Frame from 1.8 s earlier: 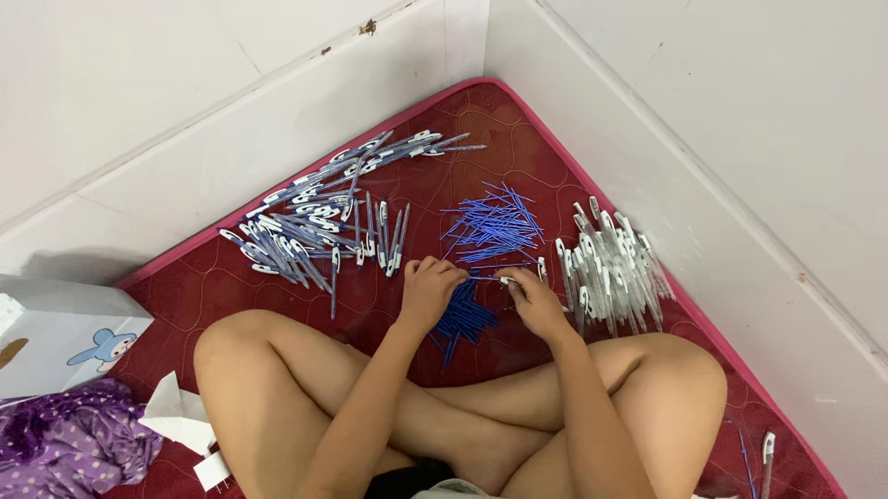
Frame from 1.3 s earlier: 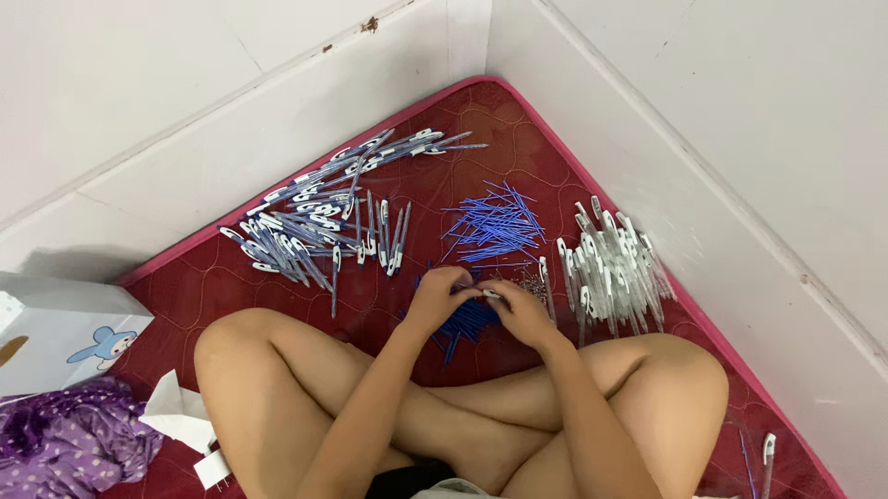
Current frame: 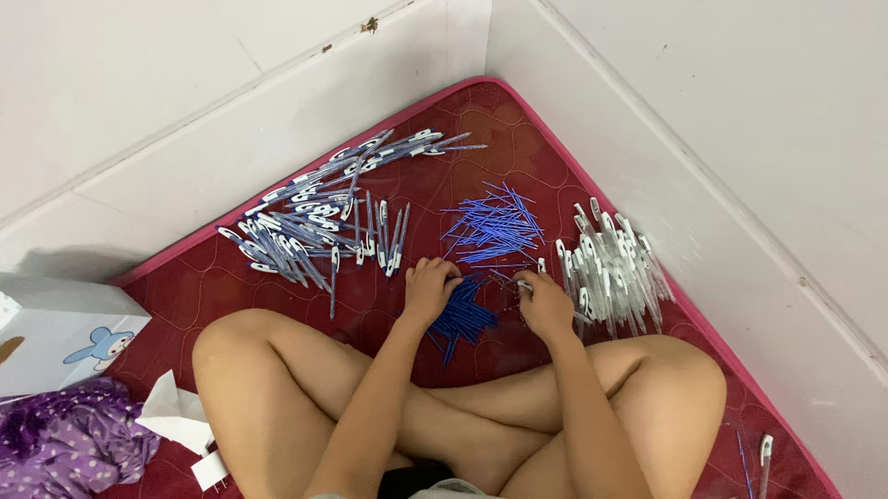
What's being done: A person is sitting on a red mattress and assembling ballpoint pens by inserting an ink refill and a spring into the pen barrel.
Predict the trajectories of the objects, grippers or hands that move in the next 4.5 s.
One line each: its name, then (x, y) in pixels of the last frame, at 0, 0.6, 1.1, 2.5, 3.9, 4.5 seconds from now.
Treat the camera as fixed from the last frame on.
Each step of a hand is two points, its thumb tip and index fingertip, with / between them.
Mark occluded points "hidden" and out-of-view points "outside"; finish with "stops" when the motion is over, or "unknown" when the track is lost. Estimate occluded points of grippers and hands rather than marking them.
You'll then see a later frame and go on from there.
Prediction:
clear pen barrel with white clip: (536, 294) (536, 293) (550, 285) (410, 214) (373, 224) (373, 224)
clear pen barrel with white clip: (542, 269) (542, 269) (542, 269) (542, 269) (533, 299) (519, 302)
dark blue pen inner tube: hidden (461, 276) (484, 283) hidden hidden hidden
left hand: (463, 279)/(460, 277) (465, 273)/(462, 272) (473, 283)/(470, 281) (390, 238)/(402, 249) (474, 296)/(466, 292) (487, 289)/(487, 286)
right hand: (522, 289)/(514, 279) (520, 285)/(509, 275) (520, 286)/(504, 281) (549, 280)/(561, 266) (508, 292)/(502, 284) (500, 300)/(494, 289)

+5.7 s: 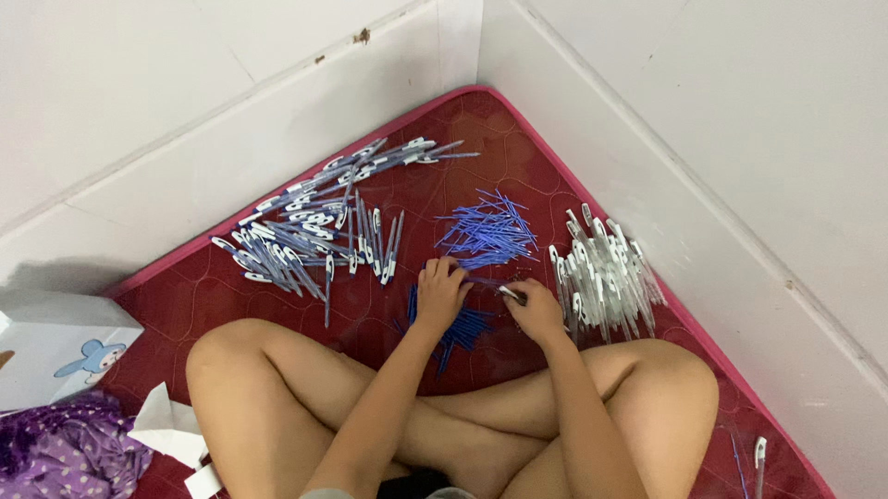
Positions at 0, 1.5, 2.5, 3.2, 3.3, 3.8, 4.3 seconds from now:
clear pen barrel with white clip: (529, 304) (544, 284) (516, 308) (527, 307) stops
dark blue pen inner tube: hidden hidden hidden (453, 285) (460, 286) (475, 293) (477, 294)
left hand: (470, 284)/(463, 278) (463, 279)/(469, 274) (481, 290)/(481, 289) (466, 284)/(457, 283) (473, 285)/(467, 282) (475, 293)/(473, 281) (476, 295)/(474, 286)
right hand: (506, 298)/(503, 290) (519, 277)/(521, 267) (490, 302)/(477, 290) (497, 297)/(492, 291) (495, 296)/(489, 288) stops

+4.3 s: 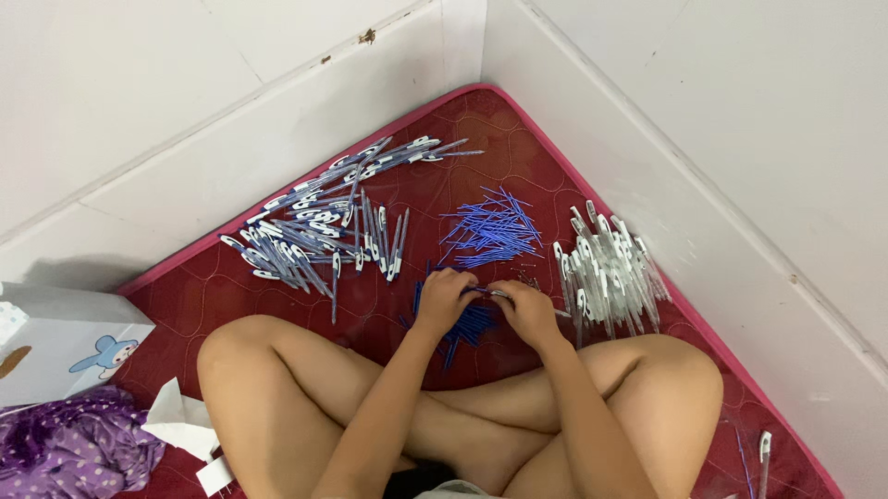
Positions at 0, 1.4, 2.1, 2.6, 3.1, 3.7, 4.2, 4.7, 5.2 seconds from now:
clear pen barrel with white clip: (527, 302) (518, 299) (443, 232) (374, 235) hidden hidden hidden hidden hidden
clear pen barrel with white clip: hidden hidden hidden (574, 276) (542, 279) (521, 295) (522, 296) (532, 289) (536, 286)
left hand: (479, 292)/(476, 283) (478, 295)/(485, 295) (420, 258)/(415, 258) (421, 252)/(409, 252) (491, 296)/(486, 294) (492, 286)/(496, 285) (503, 288)/(498, 285) (473, 265)/(467, 263) (467, 280)/(467, 280)
right hand: (495, 296)/(488, 291) (491, 303)/(486, 290) (544, 278)/(574, 247) (562, 288)/(568, 283) (533, 266)/(536, 272) (507, 282)/(503, 285) (501, 286)/(497, 286) (520, 274)/(514, 280) (528, 272)/(519, 274)

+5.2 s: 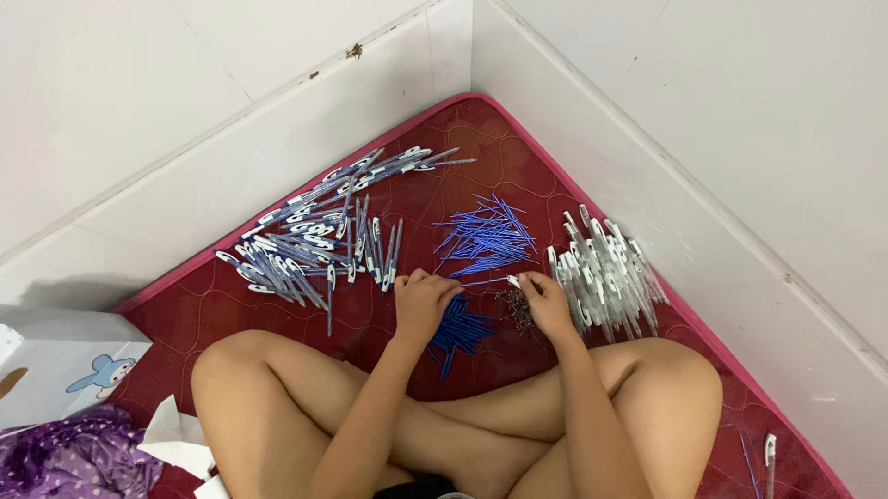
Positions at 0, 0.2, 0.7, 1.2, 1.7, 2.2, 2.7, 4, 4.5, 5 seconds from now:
clear pen barrel with white clip: (530, 291) (527, 292) (528, 294) (516, 311) (523, 310) (526, 310) (525, 307) (513, 305) stops
thin blue ink refill: (483, 283) (481, 285) (481, 287) (475, 302) (486, 293) (487, 290) (482, 290) hidden hidden hidden
dark blue pen inner tube: hidden hidden hidden hidden hidden (457, 288) (464, 287) (471, 299) hidden hidden
left hand: (460, 287)/(460, 287) (462, 287)/(462, 286) (462, 289)/(460, 287) (463, 300)/(458, 300) (450, 282)/(442, 275) (457, 288)/(455, 285) (463, 290)/(460, 286) (472, 296)/(470, 295) (473, 302)/(473, 307) (472, 293)/(472, 318)
right hand: (521, 277)/(513, 280) (518, 278)/(511, 279) (516, 279)/(509, 281) (492, 301)/(488, 301) (496, 300)/(488, 291) (499, 297)/(492, 289) (497, 297)/(489, 289) (490, 310)/(485, 297) (487, 305)/(482, 288) (485, 309)/(482, 290)

